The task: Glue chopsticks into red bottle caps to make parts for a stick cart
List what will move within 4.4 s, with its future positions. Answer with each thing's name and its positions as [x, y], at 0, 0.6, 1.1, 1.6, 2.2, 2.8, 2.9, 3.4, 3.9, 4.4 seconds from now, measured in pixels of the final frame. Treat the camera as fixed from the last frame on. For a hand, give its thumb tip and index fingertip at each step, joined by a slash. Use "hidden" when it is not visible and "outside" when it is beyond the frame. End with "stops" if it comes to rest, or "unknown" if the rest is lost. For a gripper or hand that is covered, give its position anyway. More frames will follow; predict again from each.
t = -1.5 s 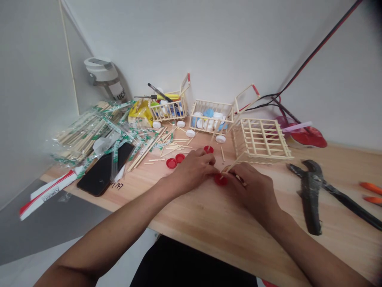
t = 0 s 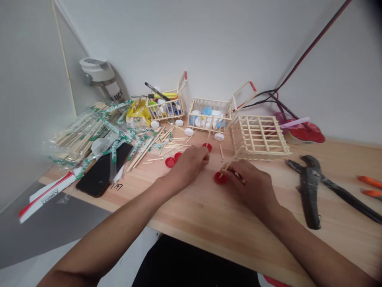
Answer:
left hand: [204, 162]/[206, 164] [205, 173]/[206, 176] [177, 136]/[181, 137] [185, 134]/[179, 143] [220, 188]/[220, 167] [226, 183]/[217, 179] stops

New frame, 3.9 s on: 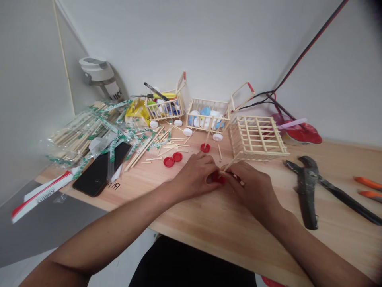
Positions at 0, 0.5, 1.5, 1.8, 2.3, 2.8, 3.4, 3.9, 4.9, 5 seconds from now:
left hand: [224, 183]/[214, 179] [224, 183]/[214, 179] [217, 166]/[224, 160] [214, 168]/[215, 169] [184, 159]/[188, 162] [183, 154]/[185, 159] [185, 153]/[186, 156] [183, 152]/[190, 153] [200, 163]/[206, 162] [208, 172]/[215, 166]

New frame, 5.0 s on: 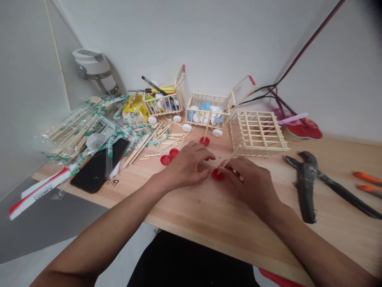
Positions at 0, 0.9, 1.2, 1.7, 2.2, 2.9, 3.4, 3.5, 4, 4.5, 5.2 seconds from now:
left hand: [207, 168]/[214, 161] [222, 179]/[214, 172] [223, 178]/[215, 171] [222, 180]/[213, 173] stops

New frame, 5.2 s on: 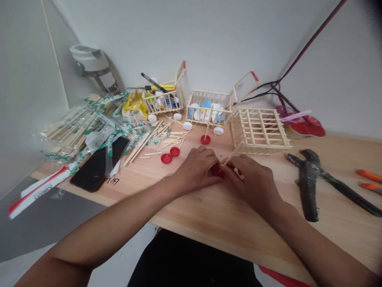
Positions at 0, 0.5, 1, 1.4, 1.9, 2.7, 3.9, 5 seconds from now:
left hand: [224, 178]/[214, 172] [222, 177]/[214, 171] [222, 177]/[215, 170] [222, 176]/[216, 170] [222, 178]/[214, 171] [218, 162]/[222, 152] [211, 149]/[218, 145] [193, 150]/[205, 148]

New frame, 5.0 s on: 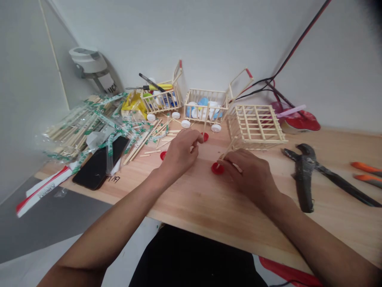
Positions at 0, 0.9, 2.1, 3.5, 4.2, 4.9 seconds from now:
left hand: [191, 147]/[202, 144] [222, 174]/[214, 167] [221, 173]/[214, 168] [221, 172]/[213, 167] [221, 172]/[213, 167] [216, 175]/[216, 163]

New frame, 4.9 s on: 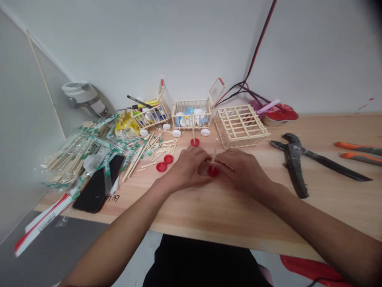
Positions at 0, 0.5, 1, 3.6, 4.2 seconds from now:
left hand: [212, 177]/[210, 166] [186, 160]/[197, 154] [174, 145]/[182, 146] [190, 148]/[187, 138] [196, 144]/[194, 142]

